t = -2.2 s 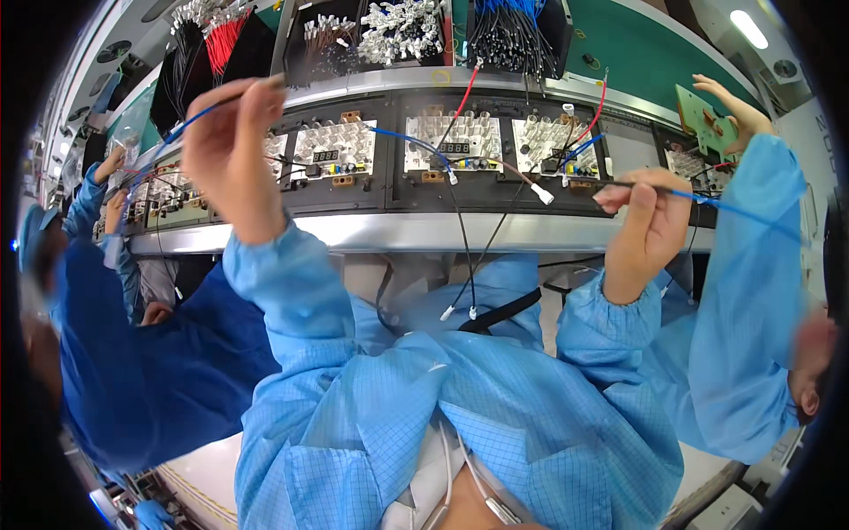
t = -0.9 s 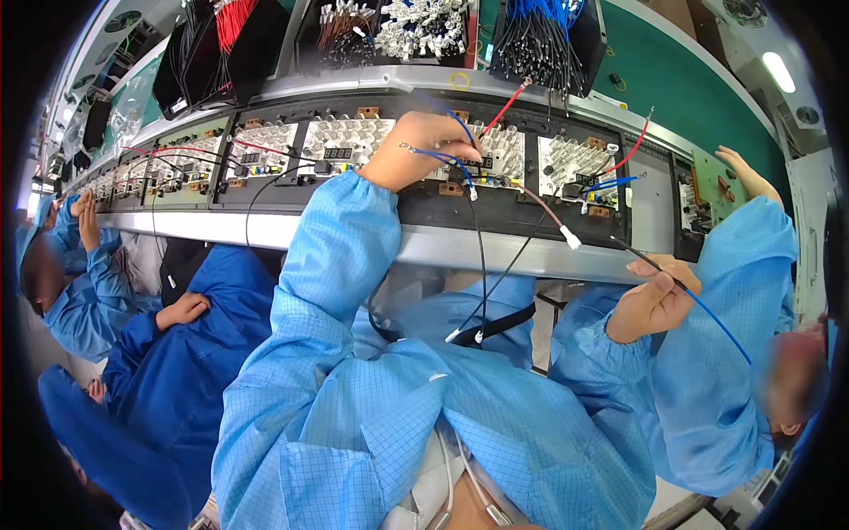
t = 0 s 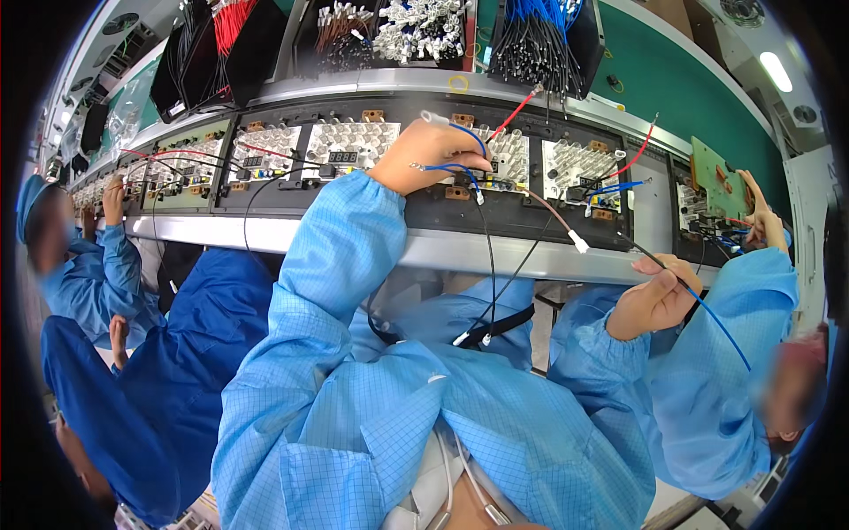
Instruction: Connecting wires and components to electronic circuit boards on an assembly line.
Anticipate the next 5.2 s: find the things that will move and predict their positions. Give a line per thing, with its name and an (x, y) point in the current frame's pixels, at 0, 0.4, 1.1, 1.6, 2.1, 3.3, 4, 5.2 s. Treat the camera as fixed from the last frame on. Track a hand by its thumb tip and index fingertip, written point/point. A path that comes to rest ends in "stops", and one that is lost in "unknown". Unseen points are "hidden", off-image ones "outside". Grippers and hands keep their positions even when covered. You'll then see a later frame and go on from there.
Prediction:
blue wire with white connector: (467, 131) (463, 178) (502, 213) stops
blue wire with white connector: (702, 303) (680, 230) (655, 200) (650, 208) (647, 212) (613, 190) stops
left hand: (483, 167)/(478, 157) (478, 180)/(479, 169) (401, 176)/(418, 137) (370, 229)/(382, 231) (367, 234)/(378, 238) (258, 209)/(264, 209) (255, 200)/(254, 210) (250, 212)/(250, 218)
right hand: (673, 273)/(671, 262) (636, 211)/(633, 206) (616, 197)/(612, 195) (616, 201)/(613, 198) (614, 202)/(611, 201) (154, 27)/outside (343, 41)/(350, 40) (353, 212)/(389, 193)

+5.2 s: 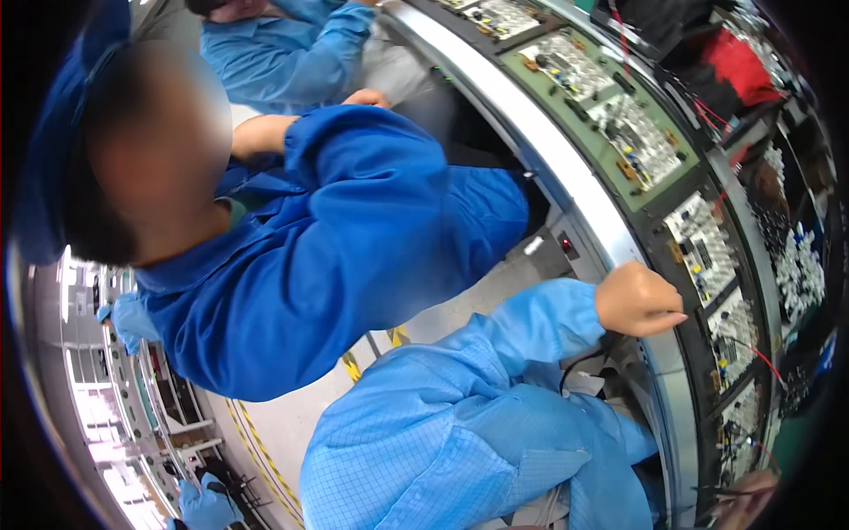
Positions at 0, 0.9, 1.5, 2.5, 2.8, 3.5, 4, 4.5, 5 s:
brown wire with white connector: hidden (670, 228) (695, 228) (682, 235) (655, 244) (657, 250) (657, 241) hidden hidden
brown wire with white connector: hidden (741, 479) (732, 489) (744, 427) (743, 418) (736, 411) (735, 394) (711, 406) (711, 406)
left hand: (678, 322)/(669, 320) (692, 301)/(699, 292) (693, 249)/(694, 247) (686, 249)/(694, 249) (682, 259)/(689, 261) (672, 253)/(694, 264) (658, 226)/(679, 237) unknown
right hand: (728, 499)/(732, 490) (704, 449)/(702, 440) (707, 443)/(707, 441) (724, 386)/(726, 382) (722, 378)/(723, 372) (715, 378)/(712, 376) (717, 365)/(716, 364) (699, 389)/(719, 374) (674, 420)/(679, 414)

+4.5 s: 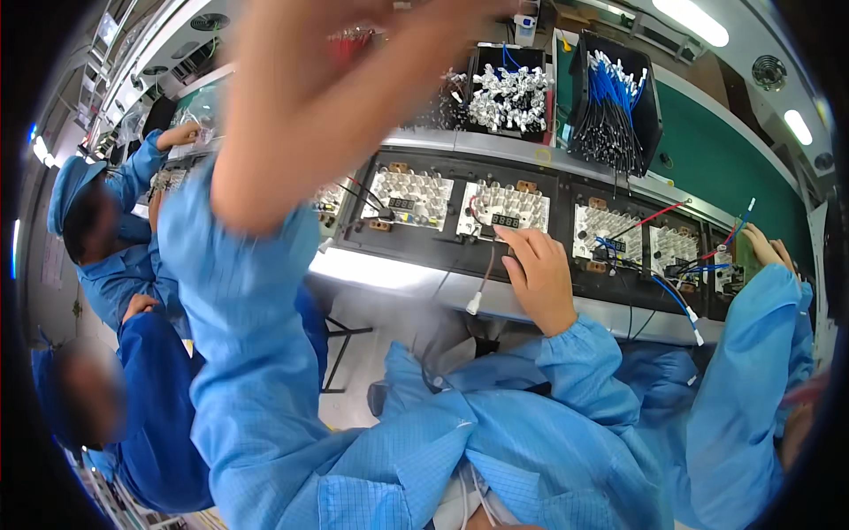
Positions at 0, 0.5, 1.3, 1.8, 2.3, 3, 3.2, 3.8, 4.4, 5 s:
left hand: (428, 33)/(452, 25) (520, 57)/(512, 43) (505, 82)/(495, 81) (495, 59)/(489, 70) (473, 34)/(463, 41) (473, 38)/(472, 37) (490, 59)/(488, 69) (474, 65)/(469, 64) (453, 10)/(450, 12) outside
right hand: (511, 263)/(503, 236) (531, 301)/(524, 294) (520, 318)/(510, 302) (516, 316)/(509, 301) (509, 314)/(501, 296) (509, 315)/(500, 300) (511, 315)/(502, 297) (507, 323)/(496, 307) (506, 323)/(495, 307) (517, 295)/(508, 291)

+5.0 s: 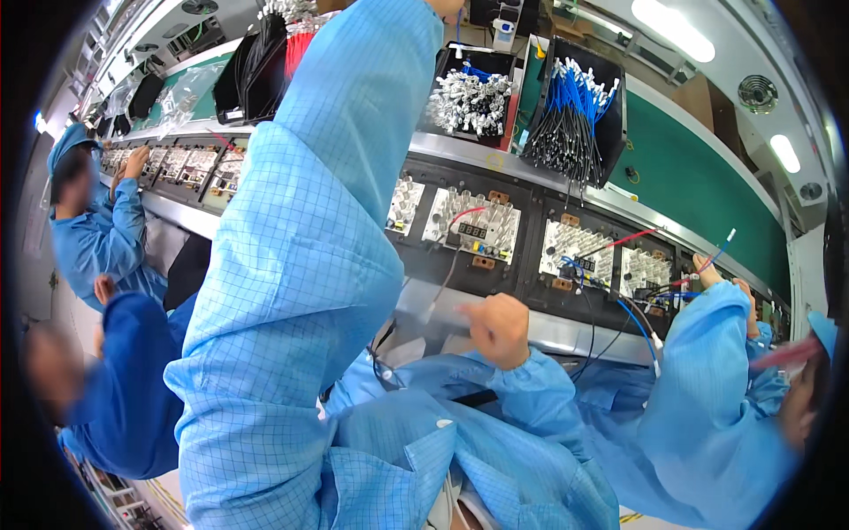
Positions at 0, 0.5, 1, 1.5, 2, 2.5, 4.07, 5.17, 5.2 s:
double blue wire with ring terminal: hidden hidden hidden (297, 273) (386, 308) (357, 268) (246, 199) (364, 198) (358, 203)
double blue wire with ring terminal: hidden hidden hidden (469, 409) (451, 408) (457, 402) (465, 386) (526, 353) (526, 353)
left hand: outside/(461, 3) (583, 23)/(563, 56) (523, 429)/(507, 411) (317, 325)/(390, 327) (392, 363)/(444, 344) (383, 331)/(394, 321) (245, 210)/(249, 194) (372, 207)/(375, 203) (372, 205)/(374, 201)
right hand: (479, 312)/(469, 307) (513, 355)/(511, 340) (521, 391)/(579, 346) (466, 392)/(455, 378) (421, 392)/(406, 375) (429, 382)/(407, 361) (443, 368)/(419, 349) (517, 354)/(499, 343) (517, 353)/(499, 342)

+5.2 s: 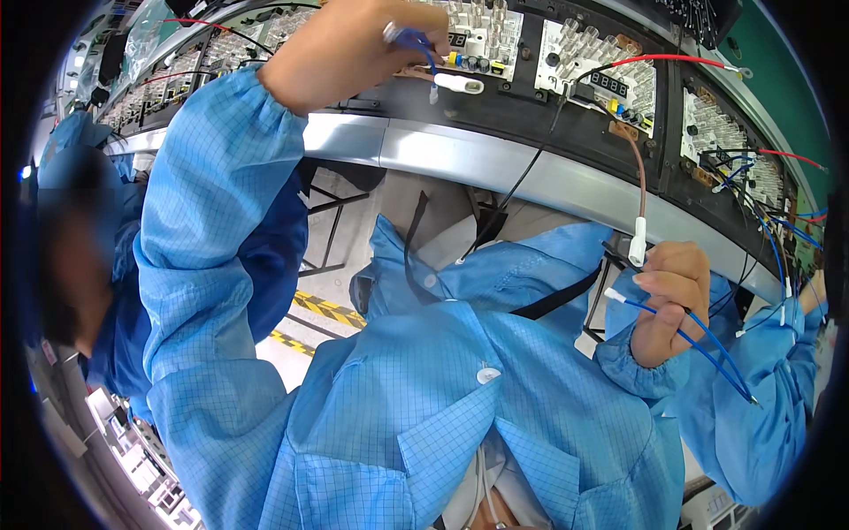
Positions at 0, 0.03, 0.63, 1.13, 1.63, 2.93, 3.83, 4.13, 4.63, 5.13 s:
double blue wire with ring terminal: (417, 42) (406, 51) (399, 34) (393, 22) (405, 34) (476, 37) stops
double blue wire with ring terminal: (703, 341) (703, 341) (699, 335) (737, 329) (726, 164) (630, 90) (630, 130) stops
left hand: (429, 57)/(433, 50) (427, 55)/(431, 48) (417, 59)/(427, 47) (404, 52)/(413, 44) (406, 57)/(413, 50) (269, 95)/(275, 88) (257, 200)/(260, 196) (251, 219)/(254, 215) (221, 228)/(228, 225) (154, 48)/(190, 10)
right hand: (669, 313)/(636, 278) (669, 310)/(635, 275) (662, 321)/(633, 273) (697, 274)/(667, 241) (667, 119)/(647, 113) (608, 93)/(610, 79) outside outside outside unknown

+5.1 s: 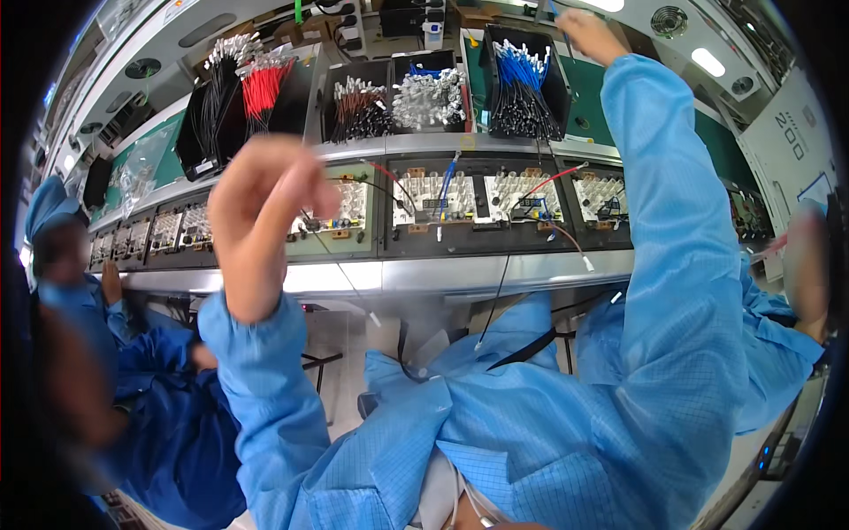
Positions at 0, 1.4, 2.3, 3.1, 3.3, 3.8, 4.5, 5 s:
blue wire with white connector: hidden (329, 227) (389, 171) (421, 212) (428, 229) (396, 247) (418, 239) (418, 239)
blue wire with white connector: hidden (689, 344) (724, 289) (645, 211) (615, 190) (610, 186) (603, 194) (624, 213)
left hand: (307, 170)/(322, 154) (383, 246)/(387, 242) (422, 198)/(415, 190) (423, 215)/(423, 211) (424, 219)/(427, 209) (406, 227)/(415, 206) (407, 325)/(400, 279) (277, 264)/(282, 256)
right hand: (560, 25)/(558, 31) (694, 363)/(686, 354) (740, 303)/(729, 285) (602, 210)/(596, 209) (573, 201)/(568, 199) (561, 200)/(557, 196) (567, 204)/(566, 201) (699, 263)/(703, 252)

